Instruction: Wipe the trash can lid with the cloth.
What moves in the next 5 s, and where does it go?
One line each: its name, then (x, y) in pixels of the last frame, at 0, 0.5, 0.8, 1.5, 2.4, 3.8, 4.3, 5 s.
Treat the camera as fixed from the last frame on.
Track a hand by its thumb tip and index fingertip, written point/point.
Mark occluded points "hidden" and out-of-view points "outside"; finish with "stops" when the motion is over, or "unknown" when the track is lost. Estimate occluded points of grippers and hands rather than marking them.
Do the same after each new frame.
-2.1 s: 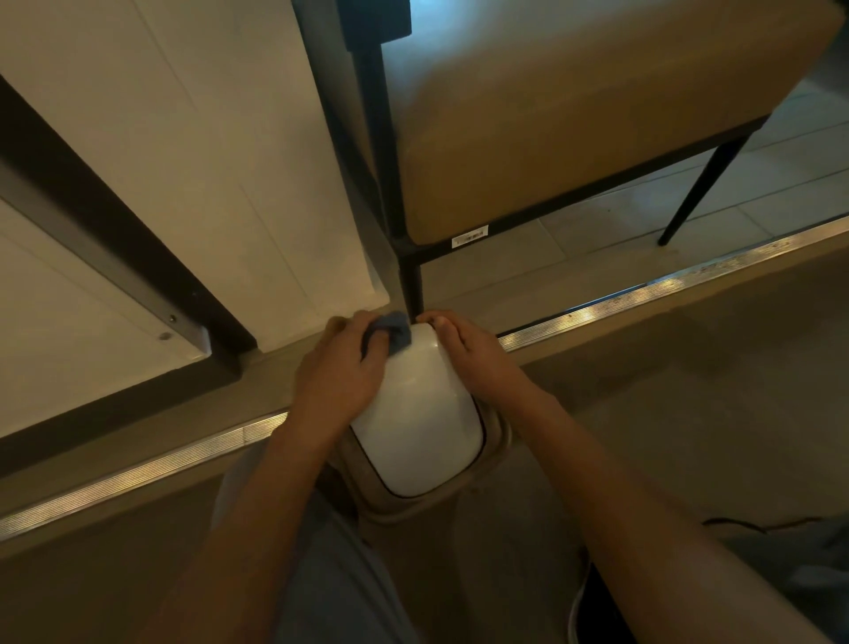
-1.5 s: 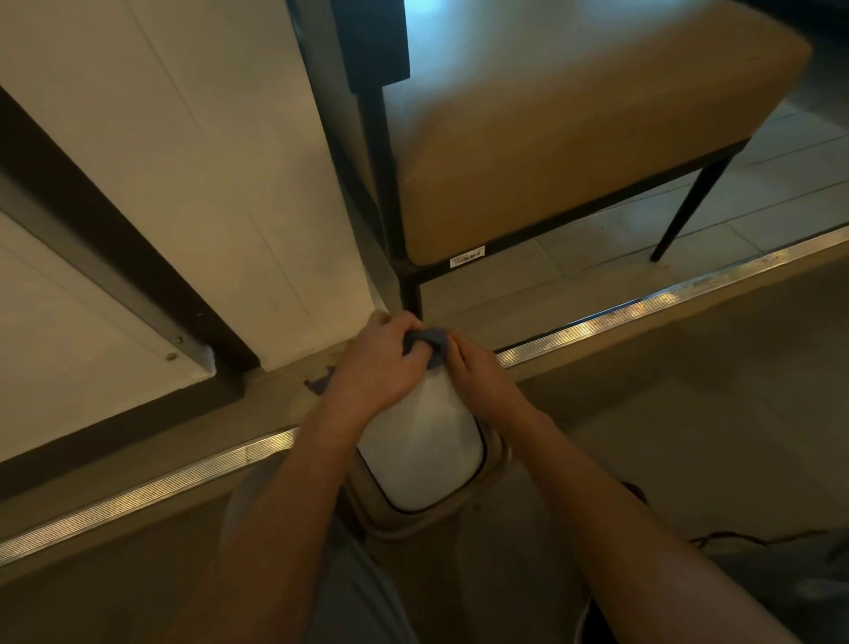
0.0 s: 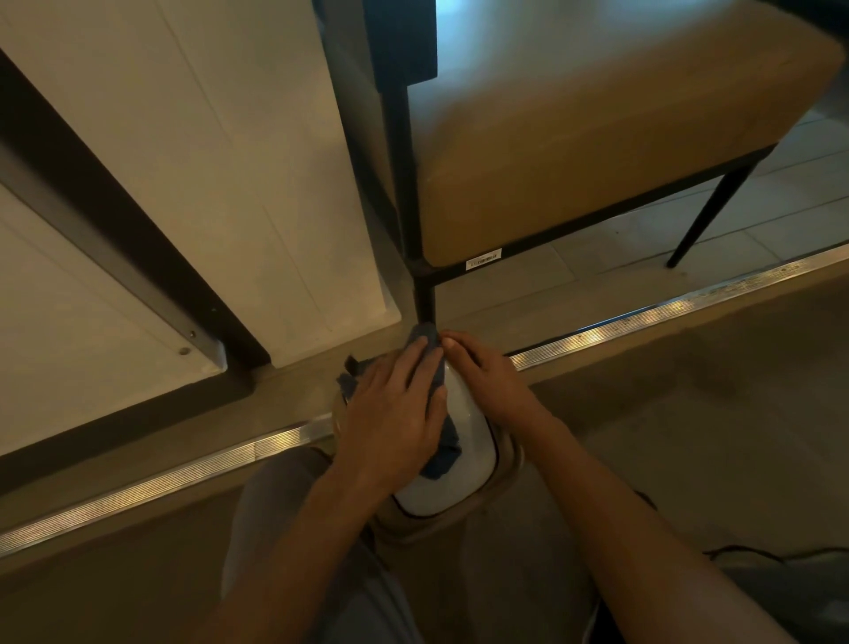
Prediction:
blue cleaning cloth: (422, 405) (433, 406) (393, 419) (406, 391) (389, 417) (377, 422) (373, 418) (374, 389)
left hand: (441, 384)/(434, 347) (434, 361)/(426, 334) (392, 400)/(383, 366) (389, 343)/(393, 350) (384, 401)/(381, 370) (321, 381)/(327, 391) (325, 364)/(333, 359) (330, 346)/(317, 326)
right hand: (448, 345)/(436, 337) (448, 342)/(432, 336) (450, 343)/(436, 335) (450, 344)/(436, 345) (450, 345)/(433, 340) (441, 343)/(432, 337) (356, 366)/(365, 359) (380, 325)/(381, 297)

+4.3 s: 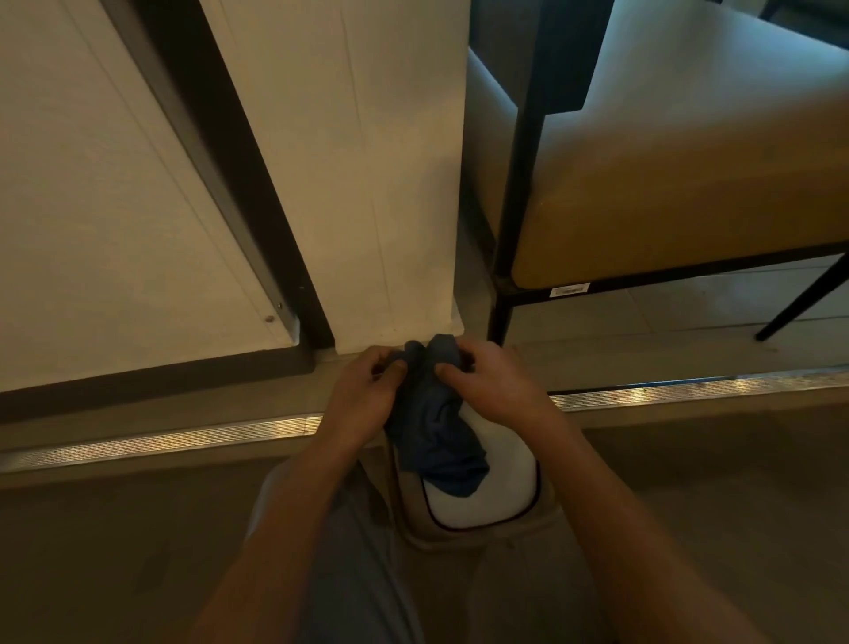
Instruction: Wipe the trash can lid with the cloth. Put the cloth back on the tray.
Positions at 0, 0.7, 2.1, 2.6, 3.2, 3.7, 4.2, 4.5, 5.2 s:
blue cleaning cloth: (435, 418) (449, 389) (454, 391) (458, 387) (512, 424) hidden hidden hidden hidden
left hand: (402, 356)/(408, 353) (417, 338)/(408, 318) (426, 312)/(435, 317) (416, 324)/(422, 327) (449, 364)/(452, 372) unknown
right hand: (431, 365)/(437, 360) (469, 330)/(473, 304) (457, 353)/(454, 334) (461, 349)/(454, 340) (509, 379)/(501, 383) unknown

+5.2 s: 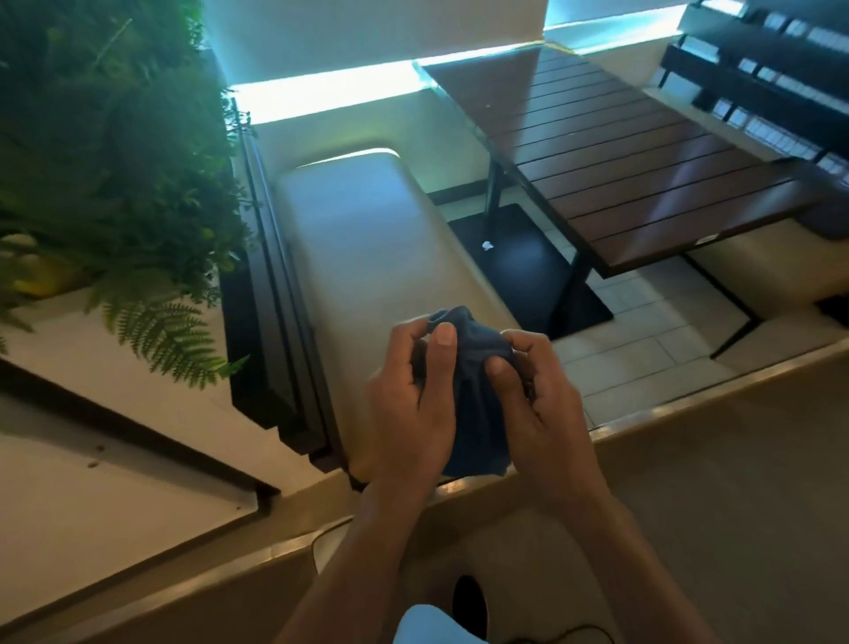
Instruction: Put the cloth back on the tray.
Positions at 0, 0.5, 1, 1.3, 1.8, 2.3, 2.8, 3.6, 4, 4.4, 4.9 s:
blue cleaning cloth: (474, 394) (557, 457) (666, 533) (830, 557) outside outside outside outside outside outside outside
left hand: (441, 330)/(443, 323) (547, 383)/(558, 385) (675, 457)/(683, 461) (843, 486)/(847, 490) outside outside outside outside outside outside outside
right hand: (492, 360)/(487, 347) (588, 431)/(583, 410) (701, 512)/(693, 497) outside/(848, 522) outside outside outside outside outside outside outside

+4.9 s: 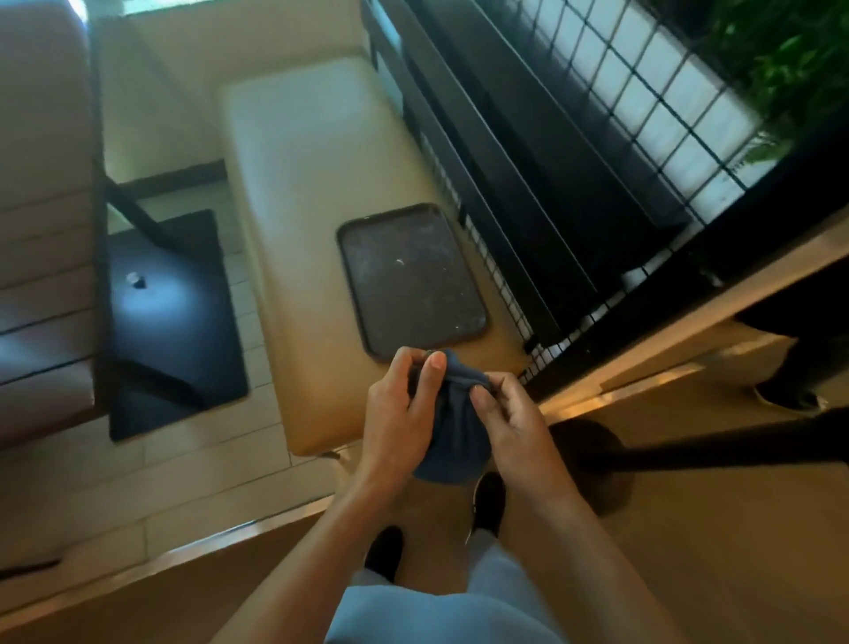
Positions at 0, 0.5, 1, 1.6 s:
blue cleaning cloth: (455, 420) (491, 378) (464, 326) (418, 294)
left hand: (435, 356)/(440, 369) (467, 335)/(463, 339) (445, 309)/(444, 305) (405, 281)/(406, 280)
right hand: (475, 388)/(467, 380) (496, 341)/(488, 341) (465, 300)/(461, 300) (422, 290)/(414, 277)

